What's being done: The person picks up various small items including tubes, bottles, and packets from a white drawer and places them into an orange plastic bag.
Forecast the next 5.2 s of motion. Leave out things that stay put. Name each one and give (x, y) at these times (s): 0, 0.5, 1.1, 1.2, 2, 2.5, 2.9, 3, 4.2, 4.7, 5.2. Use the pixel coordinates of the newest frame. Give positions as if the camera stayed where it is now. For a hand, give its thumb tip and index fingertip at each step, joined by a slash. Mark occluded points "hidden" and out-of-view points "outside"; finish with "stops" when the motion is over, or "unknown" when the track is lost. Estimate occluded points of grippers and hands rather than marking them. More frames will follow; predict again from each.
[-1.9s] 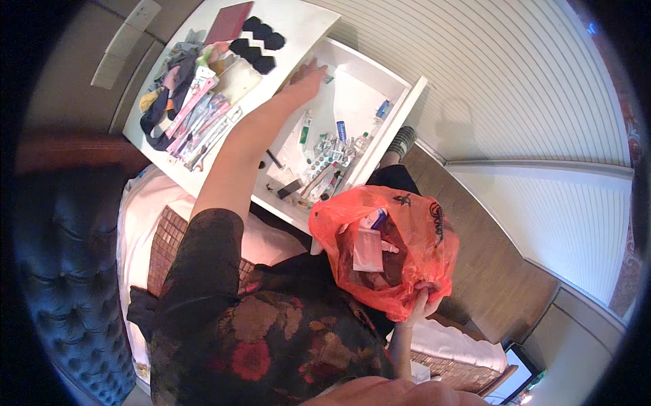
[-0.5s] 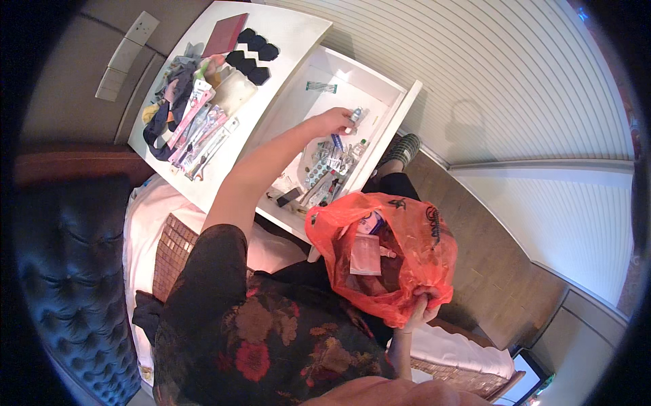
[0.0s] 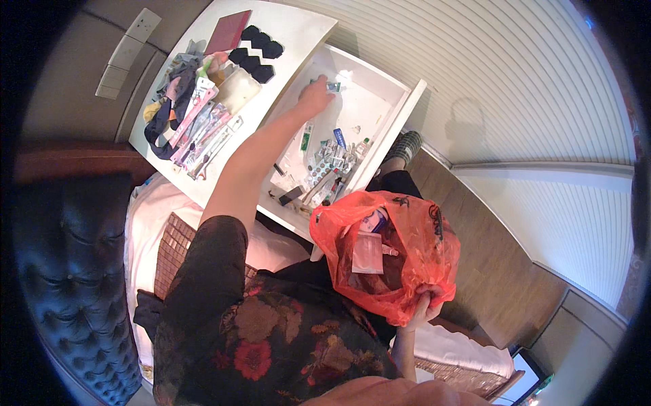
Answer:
orange plastic bag: (387, 254) (388, 252) (399, 245) (402, 245) (395, 247) (395, 250) (399, 254) (400, 252) (407, 255) (402, 257) (400, 259)
small blue and clear packet: (334, 87) (330, 101) (396, 282) hidden hidden hidden hidden hidden hidden hidden hidden
pale green sachet: (314, 83) (322, 103) (368, 306) (362, 304) hidden hidden hidden hidden hidden hidden hidden
capsule blister pack: (330, 153) (330, 153) (330, 153) (330, 153) (335, 148) (339, 188) (358, 210) (387, 230) hidden hidden hidden
small black rectangular case: (291, 196) (291, 196) (291, 196) (291, 196) (291, 196) (291, 196) (291, 196) (291, 196) hidden (273, 178) (273, 179)
left hand: (331, 97)/(325, 90) (318, 100)/(317, 100) (383, 275)/(389, 264) (384, 269)/(389, 257) (340, 147)/(348, 148) (325, 169)/(367, 179) (352, 225)/(384, 208) (375, 248)/(395, 228) (306, 191)/(306, 183) (314, 177)/(311, 160) (315, 166)/(316, 161)
right hand: (428, 291)/(426, 292) (428, 291)/(427, 290) (430, 288)/(431, 287) (431, 288)/(434, 287) (432, 288)/(434, 288) (431, 287)/(433, 287) (432, 286)/(434, 285) (432, 288)/(436, 286) (434, 319)/(434, 303) (422, 316)/(436, 306) (420, 316)/(438, 305)

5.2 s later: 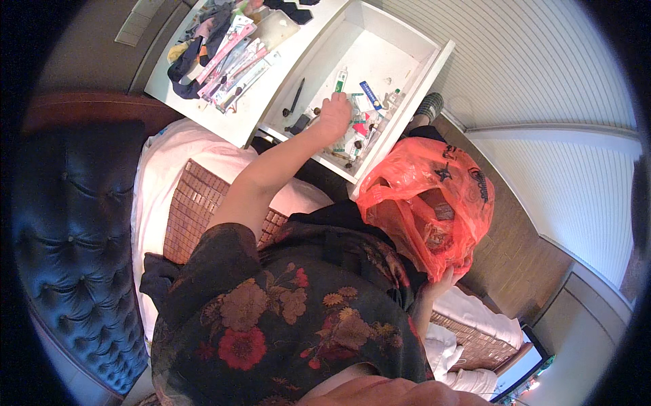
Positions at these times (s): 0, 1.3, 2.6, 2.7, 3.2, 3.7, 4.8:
round-pill blister pack: (352, 110) (413, 202) (413, 202) (413, 202) (413, 202) (413, 202) hidden
long white and red packet: (351, 133) (351, 133) (358, 127) (359, 124) (335, 118) (359, 133) hidden
left hand: (343, 113)/(344, 108) (332, 116)/(331, 102) (354, 140)/(347, 131) (351, 140)/(347, 132) (347, 125)/(346, 126) (371, 130)/(378, 131) (366, 100)/(377, 92)
right hand: (451, 264)/(466, 254) (449, 261)/(467, 253) (451, 261)/(465, 252) (451, 261)/(464, 252) (449, 261)/(466, 251) (451, 262)/(468, 251) (437, 283)/(431, 274)

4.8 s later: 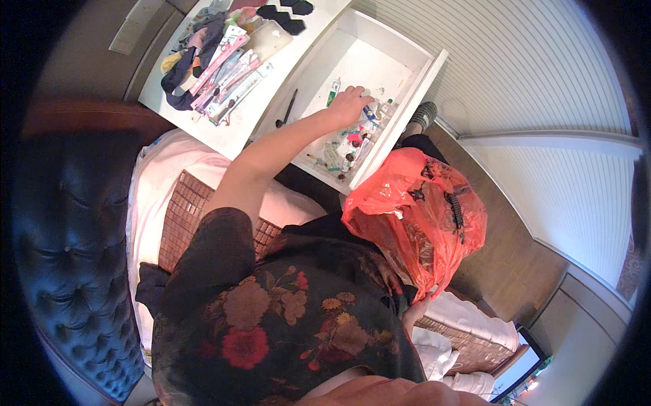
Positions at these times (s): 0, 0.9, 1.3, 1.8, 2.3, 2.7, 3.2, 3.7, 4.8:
small clear bottle: (386, 108) (386, 107) (376, 93) (362, 75) stops
silver key: hidden hidden (376, 111) (383, 109) (391, 106) (414, 147) (418, 172) (407, 172) (390, 101)
blue tube: (369, 114) hidden hidden (331, 108) stops
left hand: (360, 111)/(371, 103) (378, 113)/(380, 102) (371, 93)/(378, 87) (379, 112)/(380, 111) (392, 113)/(393, 107) (410, 160)/(423, 133) (417, 185)/(423, 159) (402, 162)/(407, 161) (342, 141)/(361, 132)
right hand: (431, 292)/(425, 283) (420, 292)/(424, 289) (419, 290)/(422, 290) (421, 291)/(422, 289) (421, 286)/(423, 283) (425, 281)/(425, 274) (422, 281)/(423, 273) (421, 279)/(422, 274) (422, 285)/(425, 280)

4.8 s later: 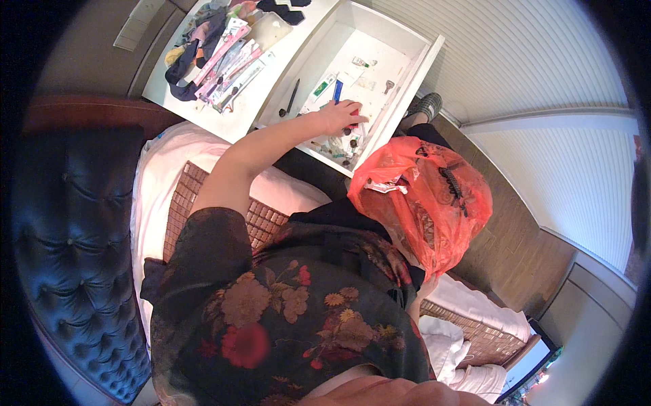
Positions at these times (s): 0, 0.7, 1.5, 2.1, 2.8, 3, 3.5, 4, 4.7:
orange plastic bag: (423, 203) (425, 201) (424, 202) (448, 216) (438, 210) (438, 209) (439, 211) (452, 219) (443, 210)
small red packet: (352, 115) (352, 115) (352, 115) (352, 115) (352, 115) (324, 129) (326, 98) hidden hidden
small clear sachet: (359, 135) (359, 132) (361, 124) (431, 211) hidden hidden hidden hidden hidden
flat white packet: hidden hidden hidden hidden hidden hidden (319, 121) (319, 121) (332, 129)
left hand: (344, 128)/(362, 118) (349, 131)/(352, 123) (360, 112)/(376, 119) (420, 206)/(429, 200) (318, 126)/(342, 117) (318, 129)/(341, 117) (334, 108)/(333, 108) (434, 199)/(444, 183) (332, 141)/(337, 114)
right hand: (432, 272)/(435, 267) (429, 272)/(432, 268) (439, 270)/(438, 265) (506, 332)/(503, 303) (518, 304)/(524, 282) (514, 305)/(518, 285) (511, 304)/(517, 285) (520, 305)/(531, 277) (526, 309)/(538, 290)

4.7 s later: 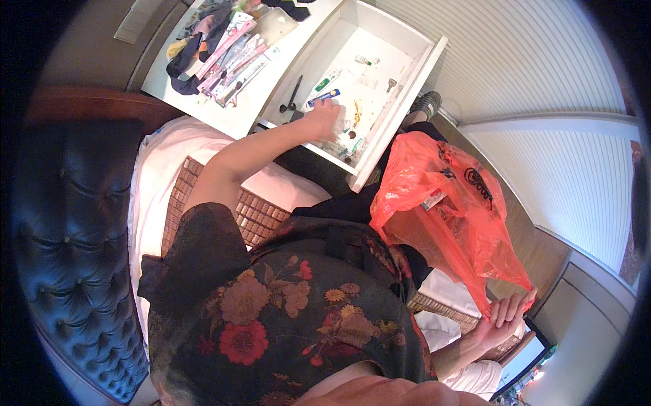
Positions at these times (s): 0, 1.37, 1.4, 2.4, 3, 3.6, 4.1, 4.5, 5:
orange plastic bag: (444, 208) (455, 206) (458, 205) (440, 202) (442, 198) (441, 194) (440, 196) (440, 195) (465, 197)
blue tube: (323, 98) (323, 98) (323, 98) (330, 78) (332, 70) (343, 63) hidden hidden hidden
white and green tube: (327, 81) (327, 81) (327, 81) (327, 81) (340, 81) (353, 62) (356, 59) (359, 57) (457, 175)
flat white packet: (335, 126) (439, 208) (451, 217) (408, 207) (408, 207) (408, 207) (408, 207) (408, 207) hidden
folded white paper: hidden hidden hidden (364, 81) (364, 81) (364, 81) (360, 78) (361, 75) (453, 212)
left hand: (334, 137)/(339, 111) (449, 209)/(448, 203) (451, 220)/(452, 212) (327, 87)/(320, 83) (342, 75)/(340, 80) (353, 70)/(343, 69) (357, 87)/(346, 75) (358, 72)/(350, 67) (444, 198)/(450, 188)
right hand: (523, 305)/(534, 287) (521, 294)/(532, 269) (521, 294)/(533, 268) (517, 290)/(527, 268) (517, 283)/(525, 262) (518, 276)/(522, 265) (516, 277)/(522, 257) (517, 273)/(522, 254) (524, 270)/(531, 241)

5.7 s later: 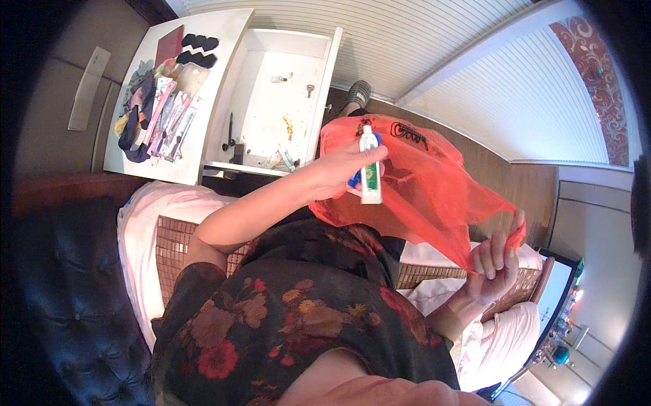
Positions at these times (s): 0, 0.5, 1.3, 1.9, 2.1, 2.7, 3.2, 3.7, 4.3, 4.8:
orange plastic bag: (407, 183) (413, 191) (411, 192) (395, 179) (394, 176) (382, 172) stops
blue tube: (361, 171) (371, 176) (386, 163) (405, 200) (409, 180) hidden hidden hidden hidden hidden
white and green tube: (370, 167) (388, 184) (393, 180) (418, 204) hidden hidden hidden hidden hidden hidden
black pen: (230, 128) (230, 128) (230, 128) (230, 128) (230, 128) (232, 125) (255, 117) (255, 107) (179, 120) (181, 124)
small black rectangular case: (238, 153) (238, 153) (238, 153) (238, 153) (238, 153) (238, 153) (238, 153) (238, 153) (238, 153) (252, 153)
left hand: (385, 158)/(385, 159) (389, 188)/(392, 181) (394, 174)/(397, 178) (408, 202)/(404, 194) (412, 181)/(414, 166) (234, 142)/(227, 136) (255, 126)/(259, 125) (249, 115)/(252, 116) (175, 131)/(169, 127) (248, 157)/(243, 152)
right hand: (513, 248)/(517, 207) (502, 260)/(506, 222) (499, 256)/(504, 214) (498, 250)/(501, 212) (505, 246)/(508, 211) (470, 213)/(466, 199) (470, 208)/(467, 194) stops

